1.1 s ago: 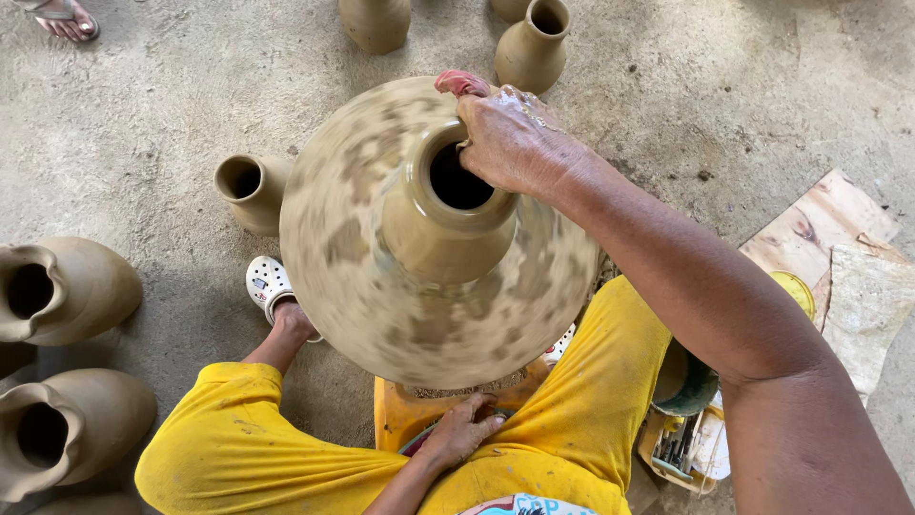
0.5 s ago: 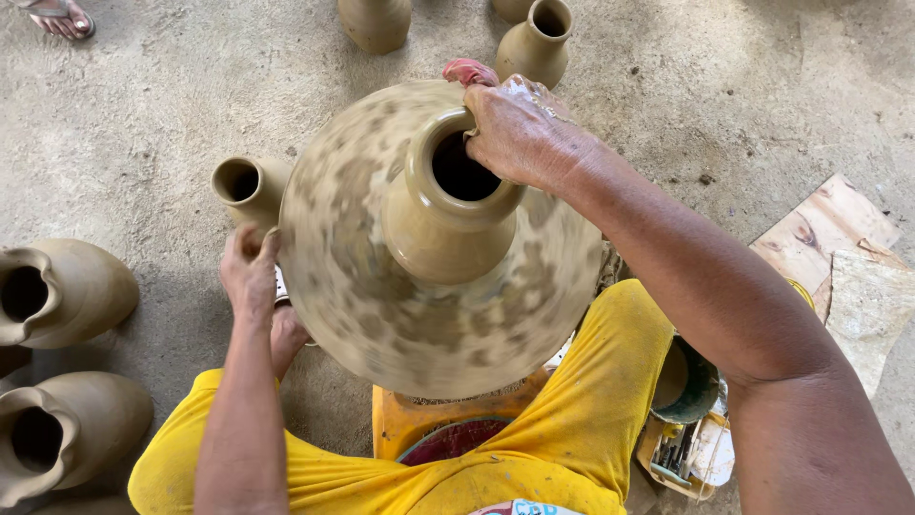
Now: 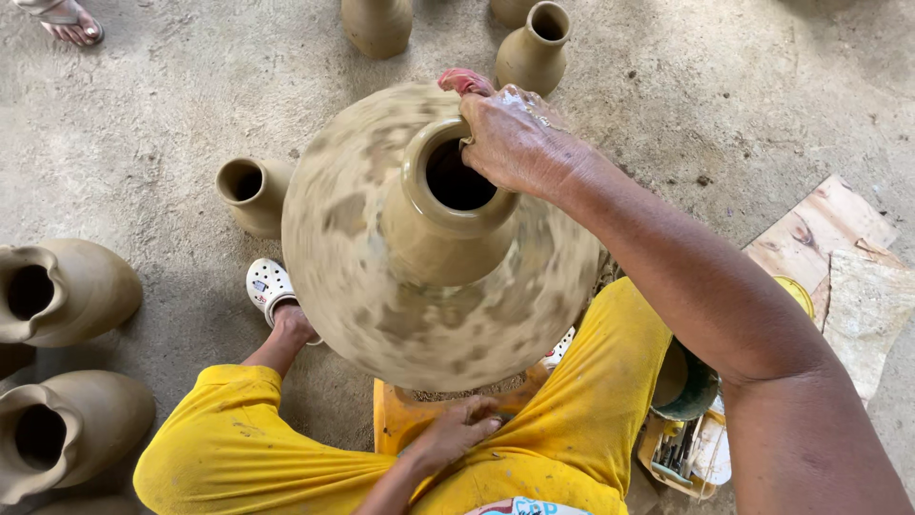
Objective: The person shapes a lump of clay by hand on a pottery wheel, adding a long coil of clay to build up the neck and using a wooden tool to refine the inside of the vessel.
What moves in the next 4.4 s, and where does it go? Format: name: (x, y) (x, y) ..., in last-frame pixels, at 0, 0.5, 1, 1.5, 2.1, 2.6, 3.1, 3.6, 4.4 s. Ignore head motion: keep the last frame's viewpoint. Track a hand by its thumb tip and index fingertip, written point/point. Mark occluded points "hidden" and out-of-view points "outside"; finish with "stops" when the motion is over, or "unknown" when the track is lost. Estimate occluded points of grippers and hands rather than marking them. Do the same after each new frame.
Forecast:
wet red cloth: (463, 84) (468, 77) (463, 85) (477, 68) (477, 69) (487, 67) (479, 70) (484, 80) (482, 113)
left hand: (493, 426)/(495, 410) (280, 258)/(266, 257) (488, 418)/(479, 403) (484, 420)/(475, 403) (485, 420)/(479, 403) (327, 255)/(324, 235) (486, 419)/(480, 402) (387, 320)/(389, 302) (492, 404)/(492, 390)
right hand: (471, 154)/(483, 130) (474, 148)/(486, 122) (470, 153)/(483, 127) (477, 139)/(493, 119) (474, 137)/(491, 117) (484, 132)/(500, 112) (478, 127)/(493, 107) (484, 129)/(502, 111) (454, 128)/(465, 93)

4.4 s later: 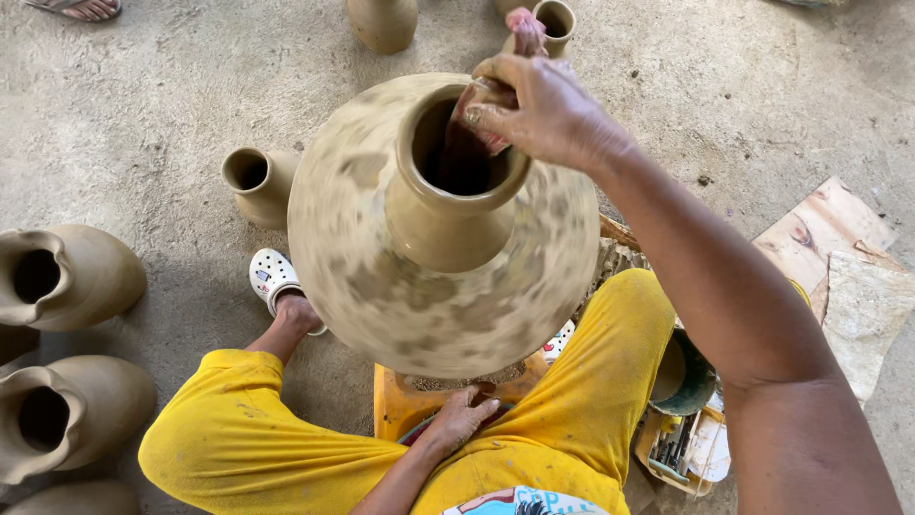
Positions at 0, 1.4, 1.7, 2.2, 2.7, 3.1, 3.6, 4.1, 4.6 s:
wet red cloth: (489, 109) (496, 127) (500, 120) (491, 128) (497, 120) (492, 114) (494, 126) (494, 114) (492, 124)
left hand: (497, 401)/(496, 388) (479, 389)/(484, 384) (313, 249)/(310, 237) (498, 397)/(499, 388) (499, 403)/(497, 393) (500, 403)/(496, 390) (471, 384)/(476, 373) (428, 359)/(419, 365) (495, 400)/(494, 390)
right hand: (462, 123)/(473, 90) (506, 110)/(512, 103) (509, 107)/(519, 102) (500, 104)/(510, 92) (513, 86)/(520, 93) (511, 77)/(519, 84) (517, 95)/(529, 97) (517, 78)/(529, 90) (522, 91)/(532, 96)

